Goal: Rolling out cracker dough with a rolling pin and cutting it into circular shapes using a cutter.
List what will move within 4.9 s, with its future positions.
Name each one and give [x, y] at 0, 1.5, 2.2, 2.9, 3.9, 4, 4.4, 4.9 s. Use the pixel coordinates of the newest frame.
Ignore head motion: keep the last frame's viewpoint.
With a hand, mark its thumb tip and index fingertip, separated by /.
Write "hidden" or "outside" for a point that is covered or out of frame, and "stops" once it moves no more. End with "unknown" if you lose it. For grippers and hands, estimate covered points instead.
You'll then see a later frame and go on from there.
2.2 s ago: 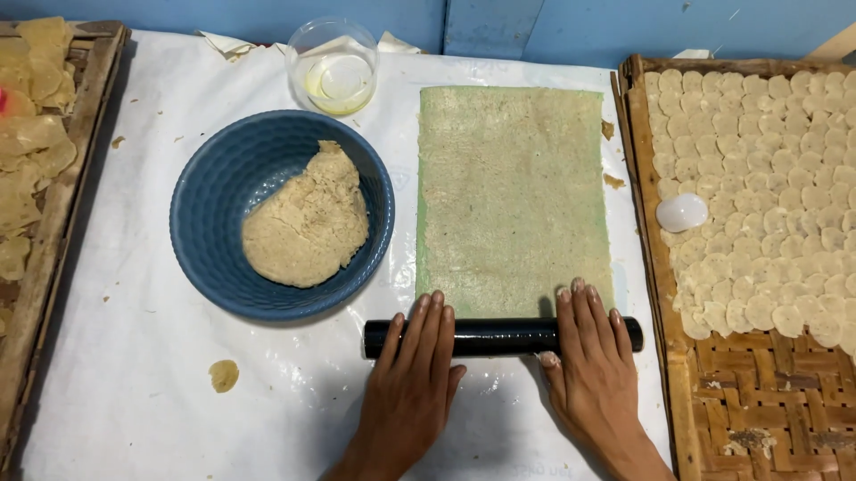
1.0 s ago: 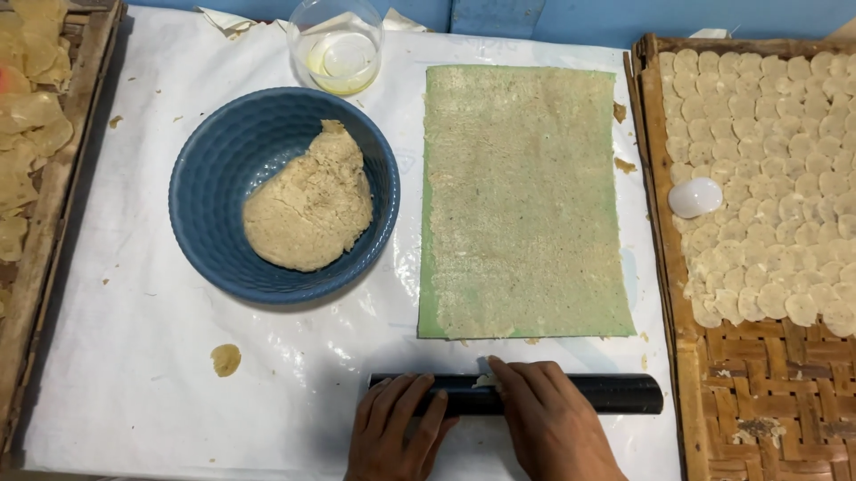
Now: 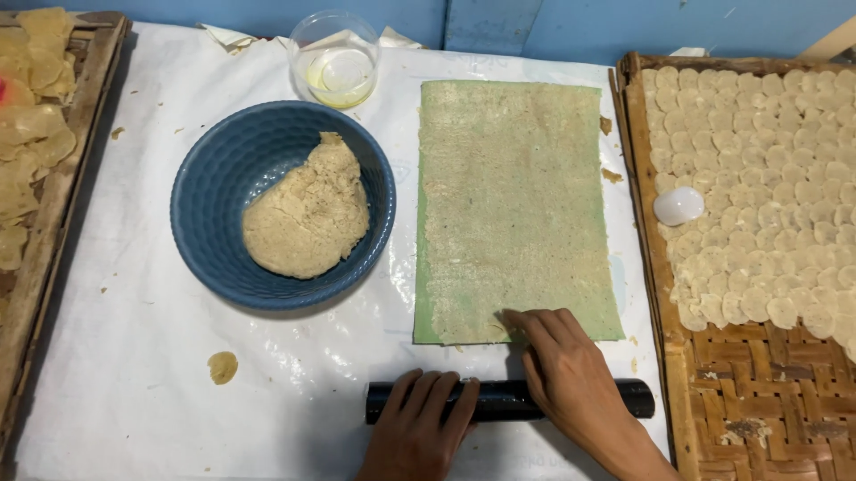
black rolling pin: [510, 400] [496, 388] [500, 402] stops
left hand: [474, 418]/[472, 382] [443, 410]/[419, 365] [440, 424]/[423, 396] [440, 425]/[426, 399] [447, 428]/[429, 400] stops
right hand: [531, 355]/[506, 315] [550, 428]/[553, 376] [511, 416]/[502, 370] [467, 387]/[443, 343] [448, 325]/[432, 306] [443, 321]/[434, 300] [440, 325]/[427, 302] [435, 315]/[429, 294]

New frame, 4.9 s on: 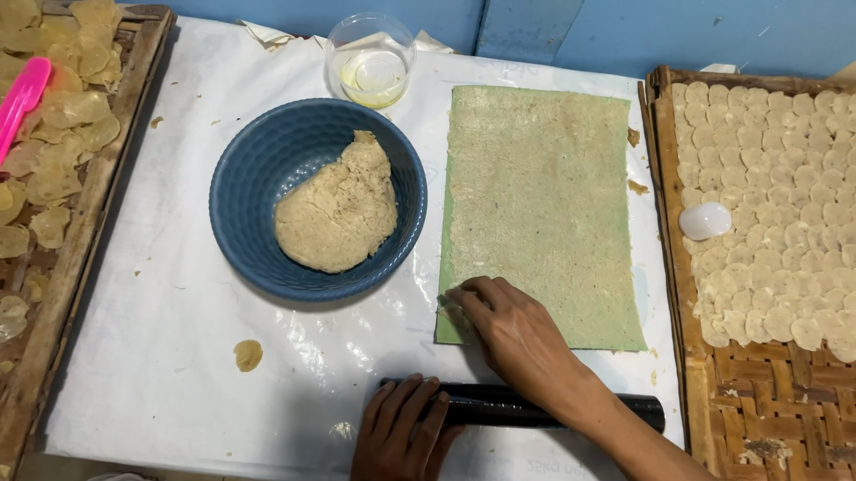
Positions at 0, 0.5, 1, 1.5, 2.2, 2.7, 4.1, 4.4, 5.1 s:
black rolling pin: [522, 406] [522, 411] [490, 324] [492, 298] [484, 374] [486, 380] [456, 364] [459, 363] [497, 368]
left hand: [463, 430]/[446, 398] [463, 421]/[465, 387] [427, 337]/[426, 295] [440, 292]/[427, 238] [429, 418]/[413, 383] [417, 393]/[410, 356] [405, 365]/[404, 351] [403, 368]/[403, 350] [423, 389]/[408, 352]
right hand: [457, 316]/[452, 294] [569, 340]/[564, 310] [512, 314]/[517, 290] [516, 264]/[521, 225] [525, 450]/[527, 393] [462, 417]/[457, 380] [346, 130]/[350, 131] [366, 147]/[355, 135] [494, 257]/[452, 231]

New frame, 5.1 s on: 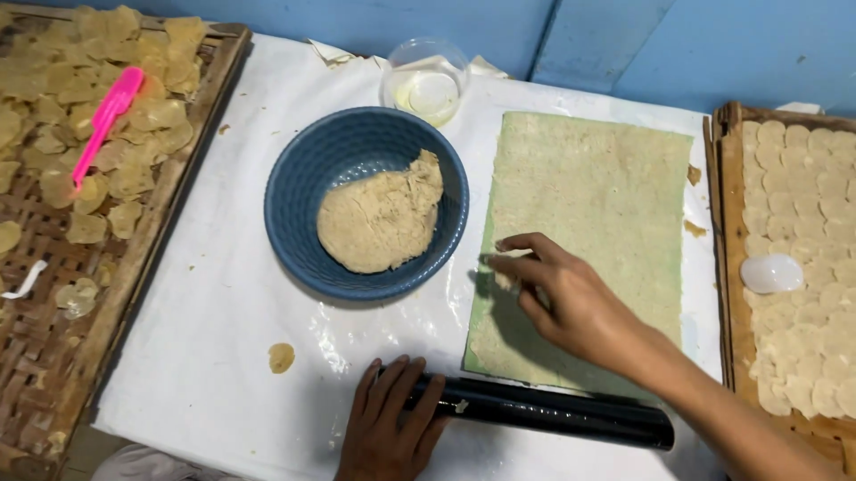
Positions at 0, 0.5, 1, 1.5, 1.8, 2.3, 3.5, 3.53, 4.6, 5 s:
black rolling pin: [528, 408] [523, 406] [525, 407] [524, 407] [524, 407] [523, 407] [524, 406] [523, 406] [533, 412] [563, 425]
small pinch of dough: [503, 279] [483, 314] [478, 321] [478, 323] [479, 324] [477, 325] [479, 323] [479, 323] [501, 345] [501, 345]
left hand: [450, 418]/[439, 378] [453, 420]/[443, 380] [454, 421]/[446, 380] [453, 422]/[445, 380] [453, 421]/[445, 380] [455, 420]/[445, 379] [452, 420]/[444, 379] [453, 420]/[445, 378] [463, 422]/[446, 371] [468, 428]/[448, 379]
right hand: [533, 292]/[492, 262] [493, 323]/[490, 304] [491, 320]/[487, 302] [493, 329]/[491, 314] [498, 319]/[487, 311] [491, 319]/[485, 307] [494, 325]/[487, 305] [492, 324]/[489, 309] [511, 128]/[515, 91] [520, 127]/[533, 79]

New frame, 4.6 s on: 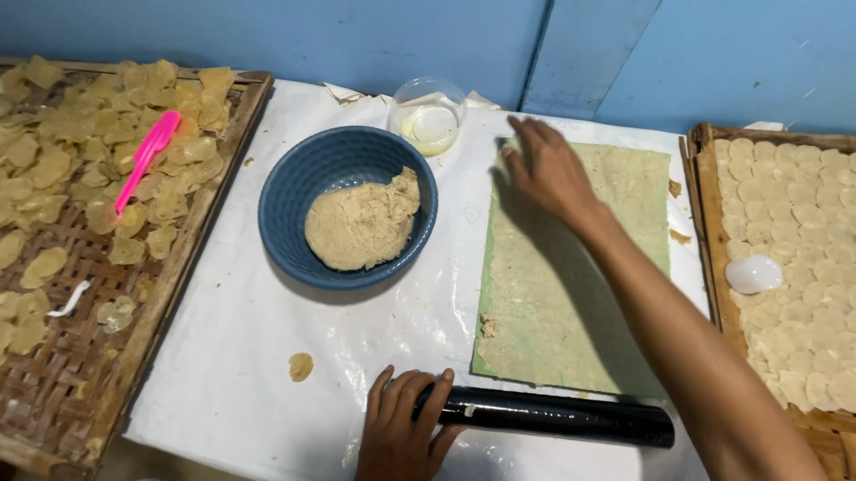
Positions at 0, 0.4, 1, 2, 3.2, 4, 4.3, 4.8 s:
black rolling pin: [534, 413] [562, 422] [538, 351] [530, 314] [550, 340] [549, 402] [561, 368] [553, 372]
green mat with thin rolled dough: [576, 262] [592, 267] [588, 275] stops
left hand: [467, 424]/[450, 374] [472, 428]/[452, 380] [481, 371]/[463, 323] [482, 302]/[449, 259] [497, 351]/[472, 298] [475, 411]/[473, 364] [493, 368]/[489, 332] [482, 409]/[485, 347]
right hand: [508, 149]/[511, 116] [515, 148]/[526, 106] [541, 346]/[538, 292] [541, 257]/[551, 221] [551, 325]/[570, 273] [588, 466]/[598, 402] [594, 357]/[599, 321] [571, 376]/[595, 315]

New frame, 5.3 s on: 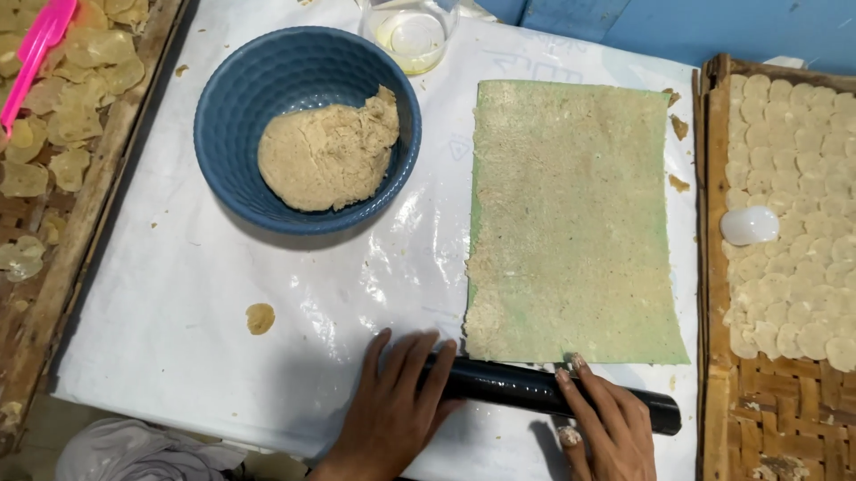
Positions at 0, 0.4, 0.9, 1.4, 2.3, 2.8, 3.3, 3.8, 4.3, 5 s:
black rolling pin: [535, 390] [562, 358] [539, 320] [536, 373] [544, 420] [539, 420] [538, 417] [541, 415] [530, 353] [533, 355]
left hand: [466, 399]/[450, 345] [471, 367]/[456, 325] [470, 310]/[448, 252] [464, 424]/[451, 363] [453, 428]/[432, 388] [458, 431]/[433, 390] [459, 431]/[434, 388] [467, 425]/[466, 380] [462, 369]/[458, 324] [472, 407]/[456, 336]
right hand: [563, 427]/[562, 378] [583, 349]/[591, 303] [551, 292]/[582, 231] [554, 417]/[584, 356] [499, 438]/[484, 388] [493, 383]/[481, 349] [485, 345]/[480, 331] [495, 354]/[483, 332] [531, 334]/[538, 299] [537, 364]/[551, 302]

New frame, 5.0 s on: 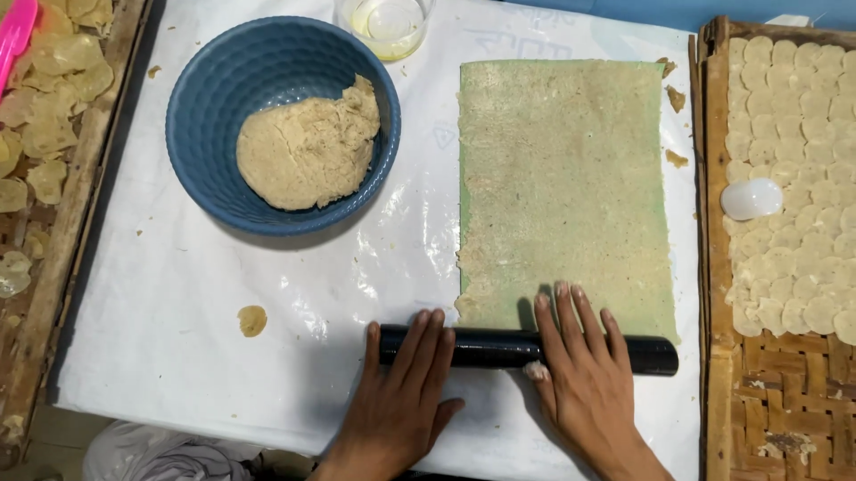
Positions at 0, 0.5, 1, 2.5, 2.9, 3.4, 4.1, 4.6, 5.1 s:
black rolling pin: [527, 350] [526, 406] [528, 371] [535, 387] [530, 332] [526, 287] [523, 278] [514, 253] [518, 281]
left hand: [467, 403]/[449, 334] [443, 417]/[440, 374] [438, 379]/[446, 376] [455, 403]/[459, 378] [460, 367]/[442, 332] [474, 292]/[436, 234] [480, 323]/[445, 255] [443, 280]/[440, 233] [456, 333]/[441, 292]
right hand: [532, 359]/[545, 297] [541, 449]/[545, 387] [529, 381]/[524, 340] [511, 324]/[483, 285] [522, 354]/[525, 298] [500, 259]/[509, 201] [497, 236]/[511, 182] [517, 137]/[519, 98] [503, 304]/[504, 249]

